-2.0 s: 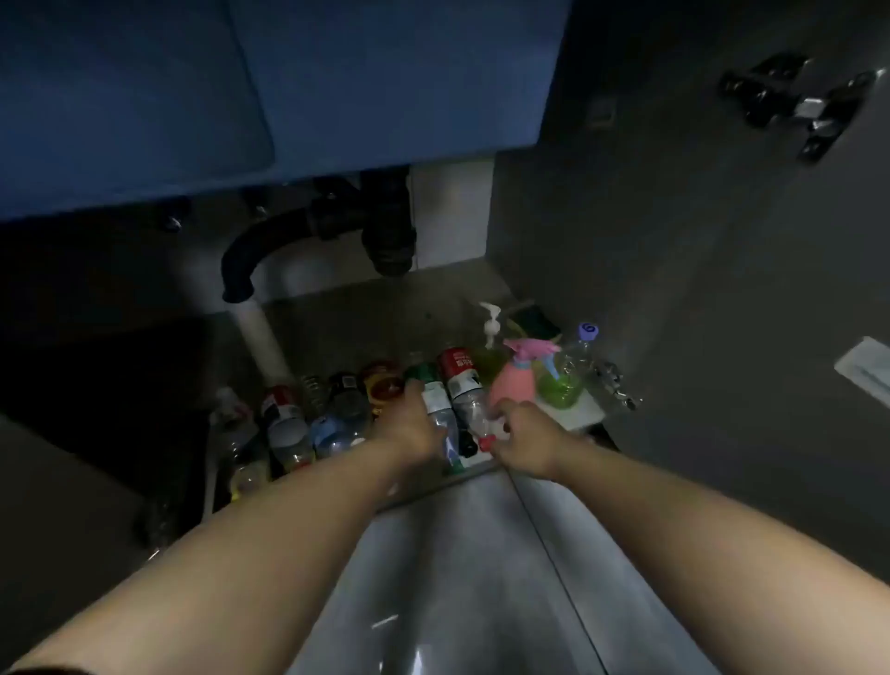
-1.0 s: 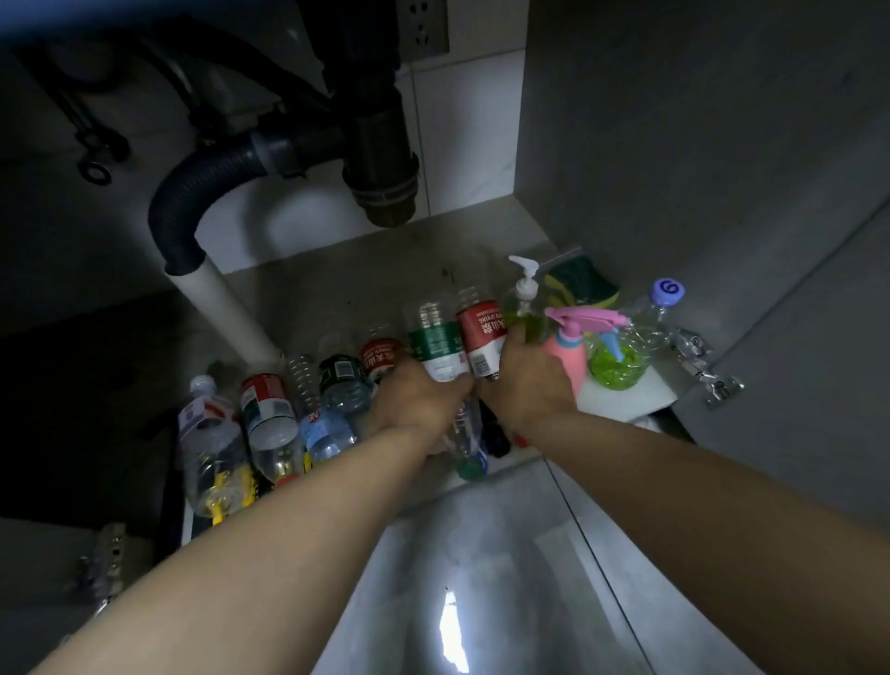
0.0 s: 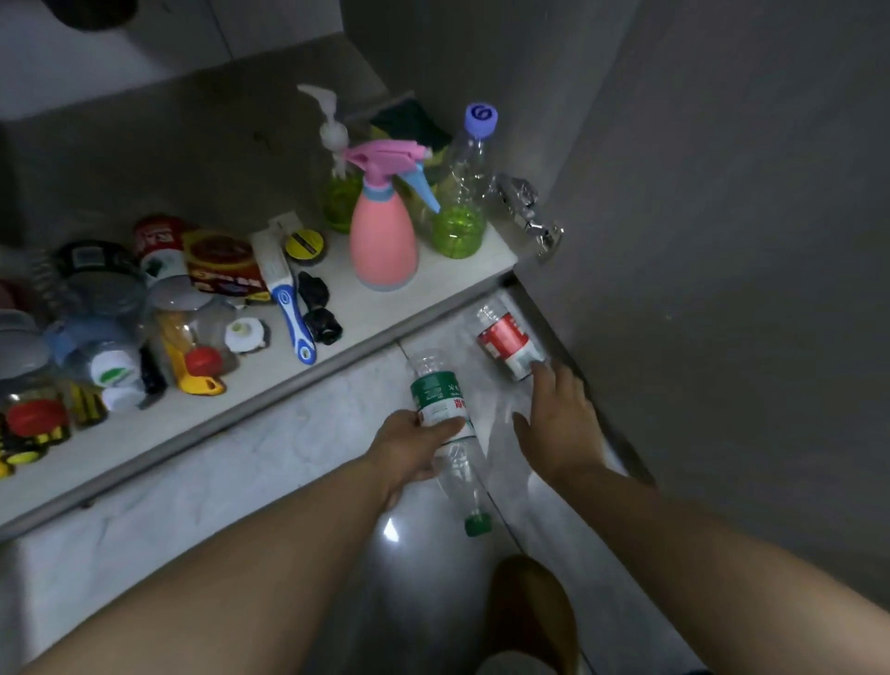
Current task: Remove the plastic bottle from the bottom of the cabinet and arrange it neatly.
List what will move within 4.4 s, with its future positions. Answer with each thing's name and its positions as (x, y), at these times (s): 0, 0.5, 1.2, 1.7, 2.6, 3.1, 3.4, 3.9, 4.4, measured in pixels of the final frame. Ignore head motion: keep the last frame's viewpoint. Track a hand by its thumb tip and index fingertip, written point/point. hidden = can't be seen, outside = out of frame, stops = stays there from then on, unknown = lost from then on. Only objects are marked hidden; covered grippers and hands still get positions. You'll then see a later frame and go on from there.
clear bottle with green-white label and green cap: (446, 431) (496, 366) (514, 347) stops
clear bottle with red picture label and red cap: (515, 351) (530, 345) (537, 327) stops
clear bottle with dark green label and white cap: (100, 290) (100, 290) (100, 290) (100, 290) (90, 283) (145, 286) (335, 392) (409, 435) (448, 392)
clear bottle with red-white label and red cap: (177, 285) (177, 285) (177, 285) (177, 285) (172, 268) (255, 257) (448, 402) (481, 370) (482, 361)
left hand: (465, 423)/(455, 425) (491, 404)/(437, 359) (525, 386)/(501, 334) (297, 365)/(317, 360) (100, 303)/(94, 318) (151, 367)/(171, 368) (344, 484)/(347, 452) (449, 483)/(418, 465) (468, 433)/(433, 372)
right hand: (513, 412)/(539, 363) (542, 389)/(567, 393) (538, 407)/(550, 420) (373, 422)/(378, 423) (162, 337)/(202, 340) (303, 388)/(331, 408) (488, 486)/(506, 499) (505, 427)/(523, 431) (513, 421)/(520, 427)

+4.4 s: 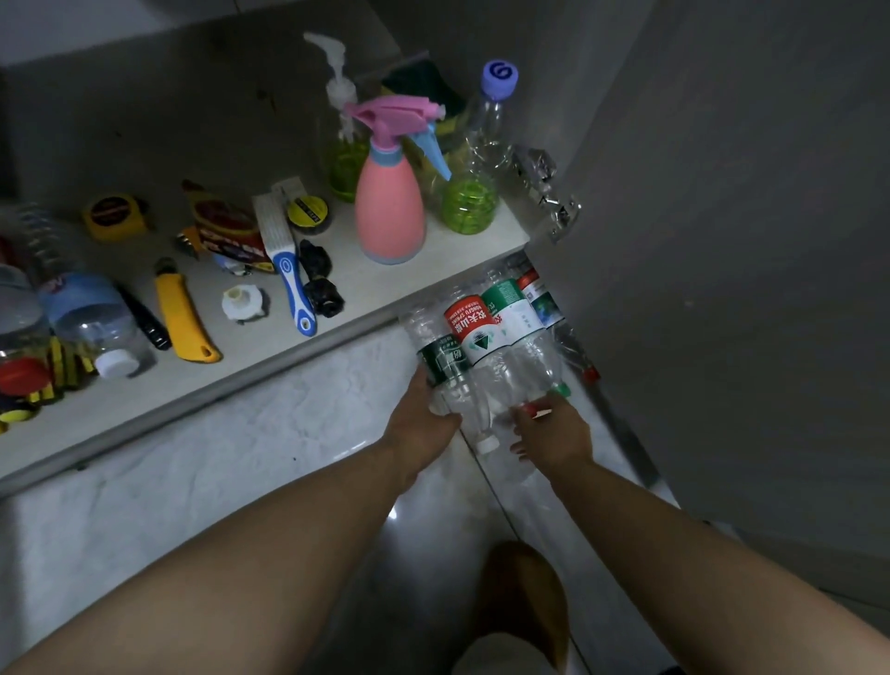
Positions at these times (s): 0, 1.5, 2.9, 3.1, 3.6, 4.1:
clear bottle with dark green label and white cap: (451, 373) hidden (426, 367) stops
clear bottle with blue label: (76, 295) (76, 295) (417, 418) (409, 393) (393, 399) (400, 405)
clear bottle with white-orange label: hidden outside (299, 419) (302, 458) (346, 462) (366, 415)
left hand: (469, 416)/(436, 352) outside (233, 505)/(259, 433) (225, 524)/(267, 456) (272, 488)/(315, 419) (340, 452)/(300, 398)
right hand: (516, 406)/(523, 412) (61, 363)/(100, 317) (402, 440)/(430, 410) (403, 426)/(433, 386) (371, 433)/(391, 408) (351, 453)/(395, 403)

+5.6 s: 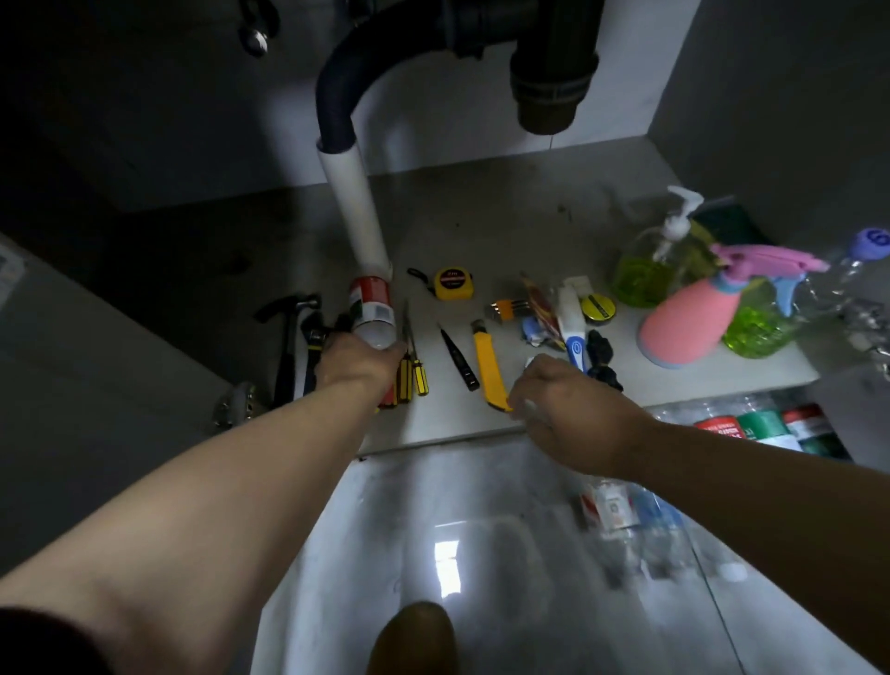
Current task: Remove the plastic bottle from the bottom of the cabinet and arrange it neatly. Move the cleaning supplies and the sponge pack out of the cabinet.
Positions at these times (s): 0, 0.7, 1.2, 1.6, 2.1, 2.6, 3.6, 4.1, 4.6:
clear bottle with red-white label and red cap: (374, 327) (629, 385) (793, 474) (779, 457) (798, 481) stops
red and yellow packet: (541, 309) (541, 309) (541, 309) (552, 309) (736, 426) (722, 464) (774, 485) stops
pink spray bottle: (695, 315) (695, 315) (695, 315) (695, 315) (695, 315) (695, 315) (708, 312) (838, 402) (861, 553)
purple-capped bottle of green liquid: (793, 303) (793, 303) (793, 303) (793, 303) (793, 303) (793, 303) (796, 305) outside outside
left hand: (405, 339)/(363, 344) (663, 463)/(663, 433) (613, 375)/(595, 346) (536, 321)/(530, 327) (693, 467)/(693, 470) (651, 484)/(665, 485) (724, 320)/(709, 267) outside outside
right hand: (536, 414)/(521, 412) (612, 416)/(631, 371) (778, 503)/(826, 477) (771, 486)/(832, 462) (720, 464)/(709, 447) (732, 510)/(738, 497) (799, 278)/(842, 264) outside outside

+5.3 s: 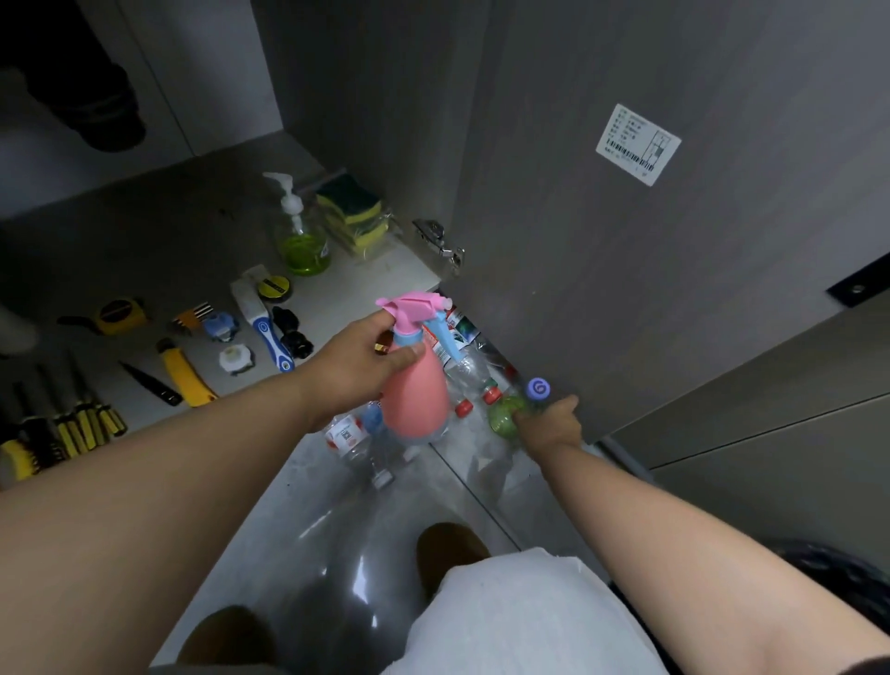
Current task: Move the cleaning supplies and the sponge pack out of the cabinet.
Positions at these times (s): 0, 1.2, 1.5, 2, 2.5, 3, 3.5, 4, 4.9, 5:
pink spray bottle: (414, 381) (544, 452) stops
pump dispenser of green soap: (302, 241) (302, 241) (302, 241) (302, 241) (302, 241) (302, 241) (302, 241) (305, 248) (468, 451) (471, 452)
left hand: (423, 341)/(426, 313) (433, 418)/(434, 409) (433, 415)/(431, 408) (441, 404)/(439, 400) (431, 396)/(430, 395) (408, 371)/(412, 370) (260, 302)/(271, 295) (302, 307)/(261, 271) (486, 463)/(449, 422) (484, 464)/(457, 429)
right hand: (512, 411)/(555, 409) (540, 456)/(559, 443) (550, 470)/(573, 461) (531, 391)/(524, 367) (546, 391)/(533, 382) (505, 366)/(500, 347) (288, 213)/(287, 165) (294, 197)/(302, 203) (471, 427)/(470, 422) (475, 431)/(469, 423)

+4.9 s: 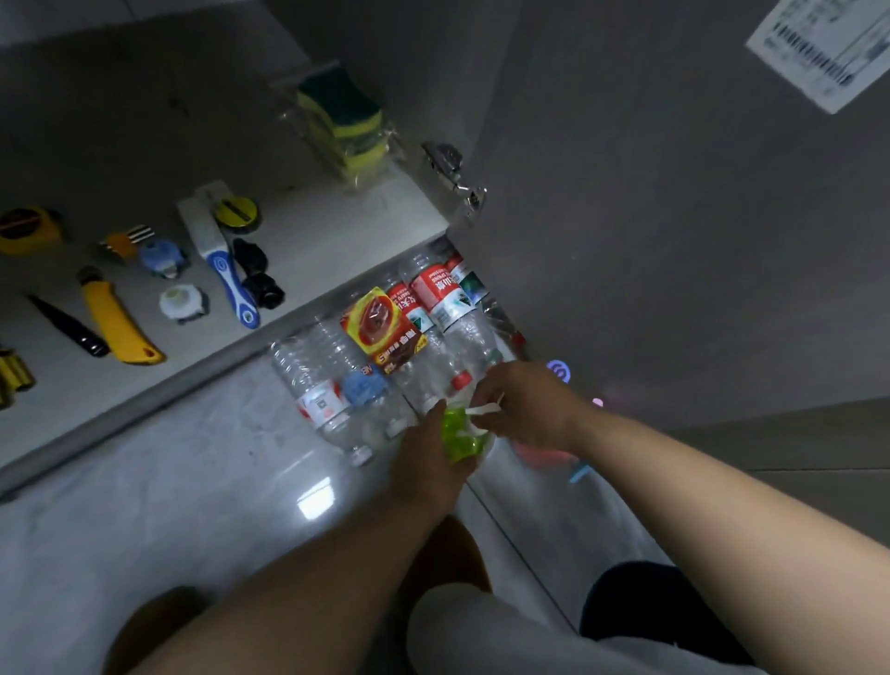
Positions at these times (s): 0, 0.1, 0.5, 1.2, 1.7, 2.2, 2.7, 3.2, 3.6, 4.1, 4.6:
plastic-wrapped pack of yellow-green sponges: (342, 121) (342, 121) (342, 121) (354, 118) (358, 128) (365, 167) (238, 72) (137, 90) (144, 59) (188, 49) (470, 405)
left hand: (486, 452)/(445, 398) (483, 452)/(454, 406) (443, 437)/(450, 422) (320, 284)/(322, 245) (309, 302)/(319, 276) (275, 237)/(282, 265) outside/(9, 2) unknown
right hand: (476, 416)/(474, 408) (479, 420)/(473, 408) (480, 404)/(474, 390) (299, 136)/(338, 67) (338, 171)/(354, 97) (355, 178)/(356, 127) (138, 68)/outside unknown

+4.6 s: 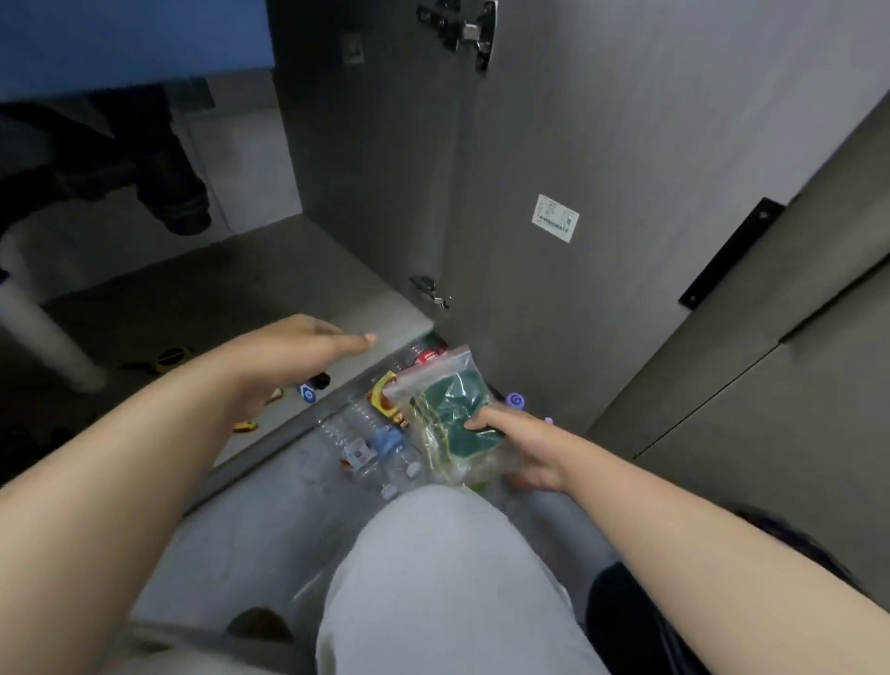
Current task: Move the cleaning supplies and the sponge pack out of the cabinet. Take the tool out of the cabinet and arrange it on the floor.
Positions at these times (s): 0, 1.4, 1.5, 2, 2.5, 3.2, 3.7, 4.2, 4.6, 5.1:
plastic-wrapped pack of yellow-green sponges: (452, 418) hidden hidden hidden hidden (450, 495) stops
small black plastic tool: (320, 380) (320, 380) (320, 380) (325, 370) (281, 386) (276, 495) (234, 492) (241, 487) (240, 474) (233, 470)
round yellow-black tape roll: (295, 330) (295, 330) (295, 330) (295, 330) (295, 330) (312, 346) (288, 463) (290, 444) stops
left hand: (382, 332)/(358, 339) (325, 385)/(319, 386) (265, 384)/(260, 388) (211, 404)/(219, 409) (260, 363)/(265, 363) (260, 482)/(261, 482) (221, 495)/(221, 489) (236, 499)/(219, 483) (244, 485)/(243, 470) (262, 489)/(266, 481)
right hand: (467, 431)/(459, 421) (390, 434)/(390, 435) (349, 419)/(342, 419) (302, 368)/(317, 351) (273, 390)/(265, 382) (303, 353)/(310, 334) (294, 469)/(279, 461) (314, 497)/(289, 466) (302, 490)/(290, 462) (288, 381)/(303, 362)

